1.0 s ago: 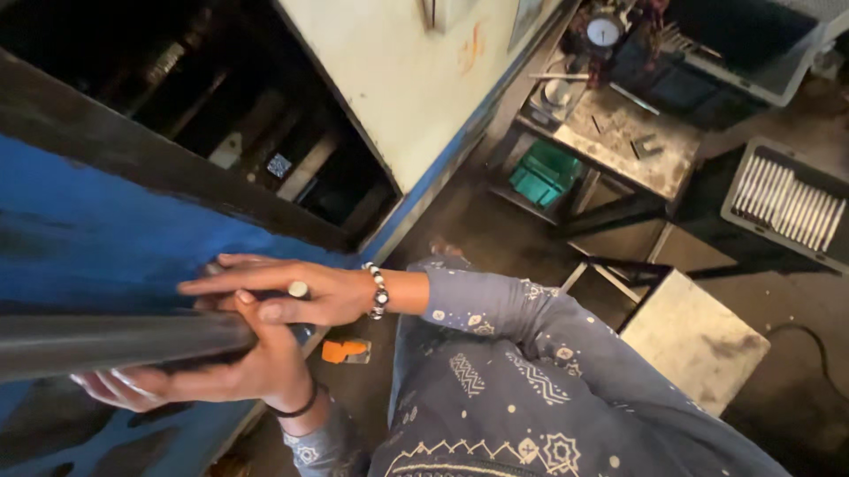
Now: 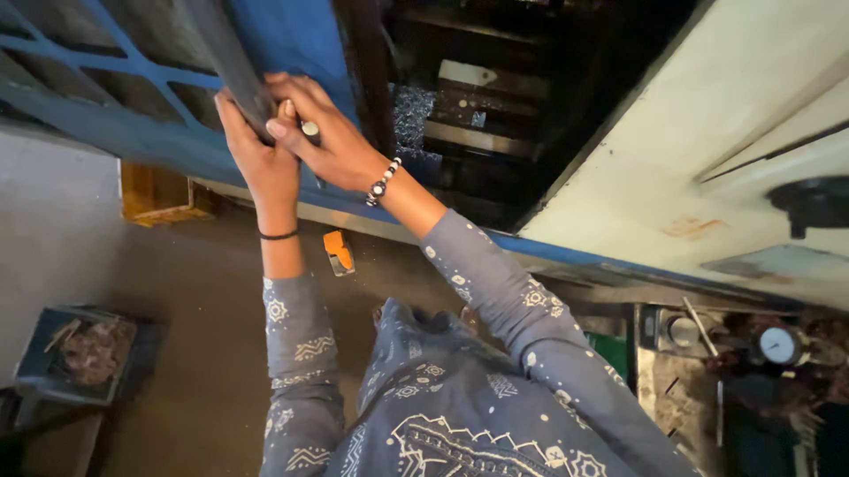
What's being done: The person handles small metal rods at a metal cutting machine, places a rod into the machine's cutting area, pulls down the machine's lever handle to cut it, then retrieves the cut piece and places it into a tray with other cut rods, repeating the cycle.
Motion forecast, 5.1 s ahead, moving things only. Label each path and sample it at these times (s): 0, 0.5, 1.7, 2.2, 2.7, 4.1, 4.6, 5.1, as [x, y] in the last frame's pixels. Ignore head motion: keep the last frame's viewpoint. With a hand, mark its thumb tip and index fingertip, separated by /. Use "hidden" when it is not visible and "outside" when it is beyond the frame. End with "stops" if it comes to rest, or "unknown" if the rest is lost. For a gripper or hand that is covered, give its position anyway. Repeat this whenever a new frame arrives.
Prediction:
blue sliding machine door with steel handle: [166, 80] [151, 89] outside outside outside [417, 210] stops
small steel rod: [314, 148] [322, 148] [458, 178] [452, 176] [446, 175] [457, 332] [483, 336] [490, 338]
small steel rod: [720, 412] [720, 412] [720, 412] [720, 412] [720, 412] [707, 412] [742, 415] [708, 362]
left hand: [288, 100]/[251, 84] [293, 93]/[261, 80] [478, 131]/[461, 94] [466, 130]/[449, 92] [449, 124]/[427, 93] [474, 338]/[467, 349] [497, 346]/[491, 355] [506, 345]/[494, 357]
right hand: [273, 127]/[267, 86] [282, 124]/[273, 85] [472, 133]/[457, 104] [454, 131]/[443, 105] [432, 139]/[422, 108] [717, 417]/[722, 420] [696, 393]/[708, 388] [690, 345]/[703, 339]

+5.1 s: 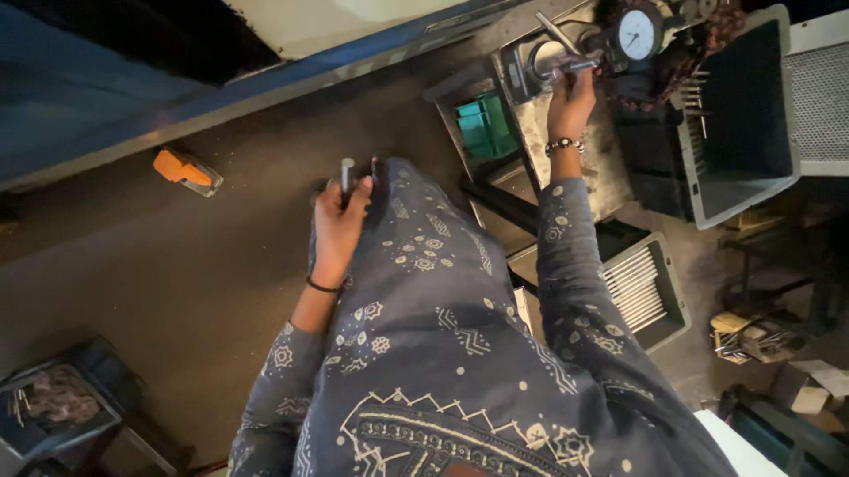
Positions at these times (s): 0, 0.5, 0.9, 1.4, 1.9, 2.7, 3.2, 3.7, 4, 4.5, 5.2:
small steel rod: [346, 183] [350, 178] [349, 177] [451, 171] [559, 133] [555, 161] [540, 144] [551, 162] [557, 172] [573, 177] [571, 186]
small steel rod: [573, 66] [575, 56] [579, 53] [573, 166] [648, 179] [643, 175] [662, 186] [643, 197] [652, 196] [658, 202] [663, 201]
small flat metal snap gauge: [571, 129] [571, 129] [571, 129] [571, 129] [568, 149] [564, 179] [553, 156] [563, 132] stops
dark U-shaped metal snap gauge: [585, 177] [585, 177] [585, 177] [585, 177] [585, 177] [585, 177] [585, 177] [585, 177] [580, 183] [599, 197] [599, 196]
left hand: [366, 181]/[364, 198] [368, 177]/[364, 196] [367, 176]/[366, 188] [472, 177]/[477, 162] [572, 138]/[596, 100] [582, 171]/[585, 173] [578, 140]/[575, 140] [562, 177]/[577, 152] [556, 190]/[571, 162] [597, 184]/[588, 190] [599, 183]/[592, 193]
right hand: [553, 56]/[563, 40] [557, 39]/[574, 20] [559, 33]/[583, 18] [548, 149]/[549, 153] [598, 165]/[589, 173] [577, 178]/[564, 189] [595, 172]/[585, 182] [598, 186]/[591, 191] [600, 188]/[597, 185] [601, 199]/[589, 194] [606, 211]/[587, 216]

